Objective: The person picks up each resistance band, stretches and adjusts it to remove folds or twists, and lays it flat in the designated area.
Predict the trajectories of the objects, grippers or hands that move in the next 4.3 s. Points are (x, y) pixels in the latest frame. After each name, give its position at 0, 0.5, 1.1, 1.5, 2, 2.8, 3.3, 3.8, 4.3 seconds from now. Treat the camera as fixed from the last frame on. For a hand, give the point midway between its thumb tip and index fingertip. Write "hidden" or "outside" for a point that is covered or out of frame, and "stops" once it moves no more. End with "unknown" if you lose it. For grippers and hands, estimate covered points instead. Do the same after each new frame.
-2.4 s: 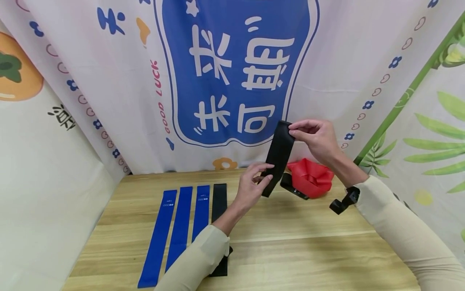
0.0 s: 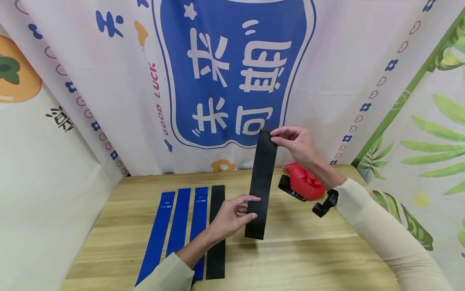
black resistance band: (262, 183) (255, 195) (247, 206) (244, 216) (240, 223) (237, 228) stops
left hand: (253, 207) (247, 222) (239, 233) (236, 240) (233, 247) (232, 252) (232, 252) (234, 243) (242, 228)
right hand: (265, 137) (256, 145) (245, 159) (240, 170) (235, 179) (230, 185) (230, 186) (238, 185) (252, 179)

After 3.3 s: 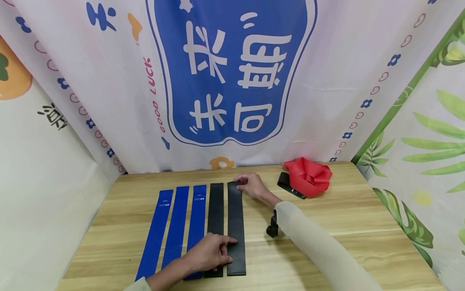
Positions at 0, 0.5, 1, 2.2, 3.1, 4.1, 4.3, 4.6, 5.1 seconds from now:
left hand: (230, 251) (233, 242) (241, 227) (274, 198) (288, 191) (289, 186) (289, 185) (289, 185) (286, 184)
right hand: (229, 184) (236, 183) (251, 177) (297, 160) stops

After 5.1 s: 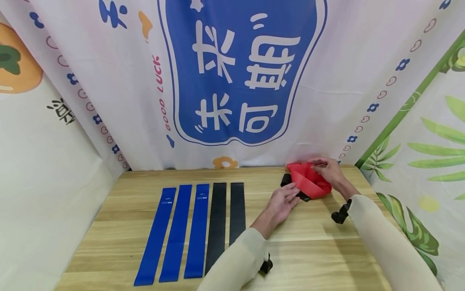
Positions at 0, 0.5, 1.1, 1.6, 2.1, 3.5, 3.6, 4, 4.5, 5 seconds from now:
red resistance band: (310, 181) (307, 176) (304, 171) (302, 169) (298, 170) (290, 168) (290, 168) (290, 169) (289, 172) (287, 179)
left hand: (289, 186) (284, 181) (280, 176) (277, 175) (277, 174) (280, 176) (279, 176) (275, 173) (273, 175) (273, 190)
right hand: (303, 164) (305, 159) (306, 151) (304, 148) (305, 139) (298, 133) (298, 133) (300, 132) (299, 132) (292, 136)

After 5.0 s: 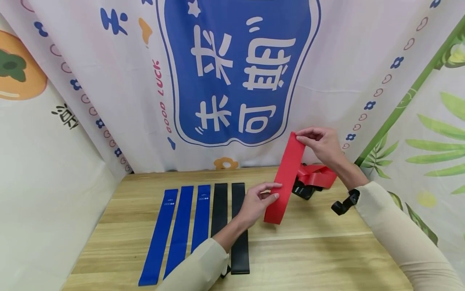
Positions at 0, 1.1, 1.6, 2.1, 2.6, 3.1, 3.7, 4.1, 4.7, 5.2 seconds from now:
red resistance band: (286, 177) (273, 200) (266, 209) (263, 215) (260, 219) (259, 222) (258, 224) stops
left hand: (273, 189) (265, 221) (257, 229) (257, 242) (256, 247) (256, 249) (255, 253) (255, 256) (253, 251) (256, 225)
right hand: (290, 135) (269, 153) (262, 162) (255, 169) (251, 175) (248, 180) (247, 184) (247, 185) (252, 182) (269, 178)

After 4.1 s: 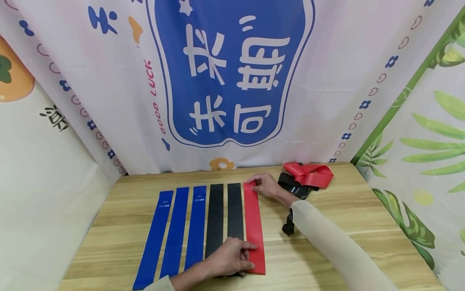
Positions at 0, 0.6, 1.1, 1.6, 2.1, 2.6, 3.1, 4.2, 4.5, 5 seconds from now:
left hand: (251, 258) (249, 253) (252, 227) (256, 202) (264, 189) (273, 186) (278, 183) (276, 182) stops
right hand: (243, 186) (248, 183) (265, 179) (285, 182) (299, 186) (306, 190) stops

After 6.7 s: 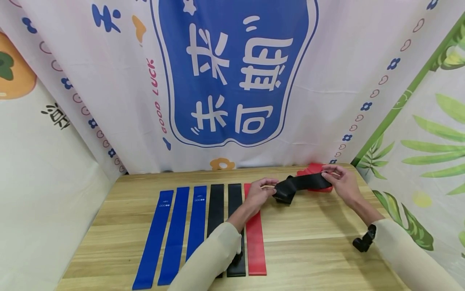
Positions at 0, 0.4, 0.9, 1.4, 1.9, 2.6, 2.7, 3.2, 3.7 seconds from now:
black resistance band: (299, 184) (300, 185) (300, 186) (298, 183) (297, 183) (292, 182) (292, 182) (289, 180) (287, 184)
left hand: (271, 185) (267, 189) (268, 197) (265, 201) (263, 201) (259, 199) (258, 199) (254, 200) (255, 210)
right hand: (314, 171) (318, 168) (317, 158) (315, 150) (313, 147) (311, 149) (311, 149) (308, 147) (303, 147)

